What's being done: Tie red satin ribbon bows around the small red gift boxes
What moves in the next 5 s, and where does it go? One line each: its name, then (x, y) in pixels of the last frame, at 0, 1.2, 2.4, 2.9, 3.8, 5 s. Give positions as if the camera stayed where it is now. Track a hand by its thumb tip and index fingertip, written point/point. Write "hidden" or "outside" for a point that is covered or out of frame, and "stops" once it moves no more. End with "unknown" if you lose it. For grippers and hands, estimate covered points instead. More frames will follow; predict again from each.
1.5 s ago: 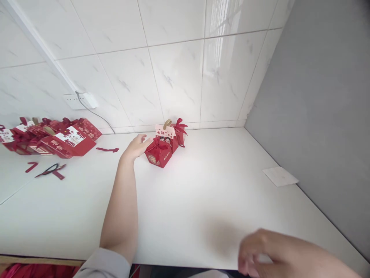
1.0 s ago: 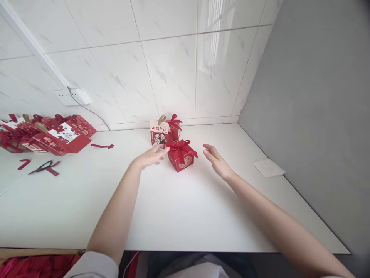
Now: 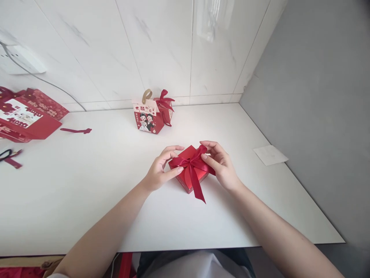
red gift box with red satin bow: (190, 169) (186, 175) (184, 175) (185, 176) (186, 179) (188, 173)
left hand: (183, 168)/(180, 166) (175, 156)/(181, 164) (176, 161)/(165, 172) (176, 170)/(167, 173) (184, 182)/(176, 204) (178, 183)/(178, 192)
right hand: (203, 154)/(200, 145) (209, 197)/(213, 204) (206, 184)/(221, 199) (207, 184)/(221, 198) (203, 160)/(202, 167) (204, 156)/(199, 155)

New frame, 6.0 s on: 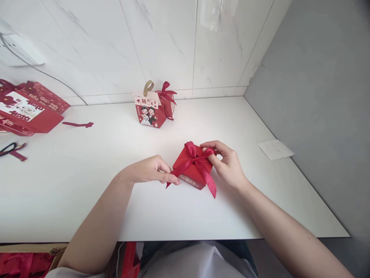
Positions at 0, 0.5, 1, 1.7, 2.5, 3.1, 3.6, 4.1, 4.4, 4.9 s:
right hand: (206, 149)/(201, 149) (209, 147)/(199, 149) (207, 146)/(196, 149) (208, 158)/(197, 153) (213, 143)/(204, 151) (208, 157)/(204, 158) (207, 158)/(204, 158) (203, 162)/(198, 162) stops

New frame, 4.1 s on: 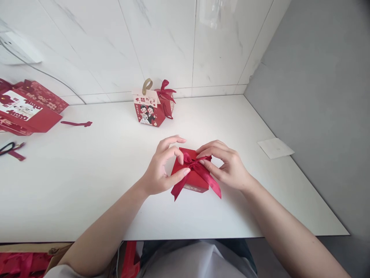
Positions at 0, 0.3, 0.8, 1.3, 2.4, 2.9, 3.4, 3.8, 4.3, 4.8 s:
left hand: (187, 167)/(183, 165) (192, 171)/(187, 166) (190, 170)/(188, 168) (182, 164)/(180, 168) (182, 167)/(178, 171) (177, 170)/(173, 174) (183, 166)/(177, 170) (185, 174)/(176, 176) (188, 170)/(180, 180) (187, 173)/(177, 181)
right hand: (203, 160)/(198, 161) (202, 160)/(199, 161) (202, 160)/(200, 162) (201, 161)/(200, 162) (203, 158)/(200, 160) (209, 154)/(203, 153) (207, 156)/(199, 156) (212, 157)/(200, 152) (205, 153)/(200, 155) (205, 151)/(196, 156)

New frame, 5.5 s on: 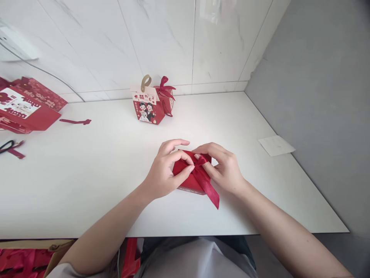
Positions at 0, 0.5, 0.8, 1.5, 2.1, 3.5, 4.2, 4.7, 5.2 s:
left hand: (190, 166)/(193, 166) (189, 167)/(190, 169) (189, 167)/(190, 168) (186, 165)/(191, 162) (190, 167)/(190, 166) (191, 168)/(193, 166) (192, 169)/(196, 166) (187, 163)/(186, 151) (176, 176)/(169, 182)
right hand: (203, 158)/(193, 157) (202, 157)/(194, 158) (200, 155)/(193, 154) (204, 160)/(196, 151) (201, 158)/(199, 163) (202, 158)/(200, 161) (202, 153)/(203, 170) (207, 143)/(205, 163) (205, 152)/(200, 170)

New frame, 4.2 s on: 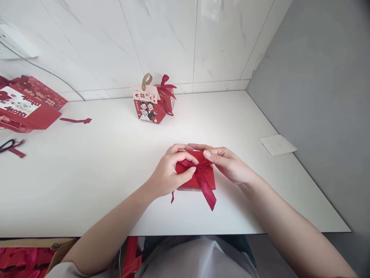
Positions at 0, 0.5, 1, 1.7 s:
left hand: (193, 168)/(197, 166) (188, 162)/(188, 151) (177, 175)/(170, 181) (176, 174)/(168, 182)
right hand: (204, 152)/(205, 169) (209, 142)/(207, 162) (207, 151)/(201, 170) (206, 154)/(204, 164)

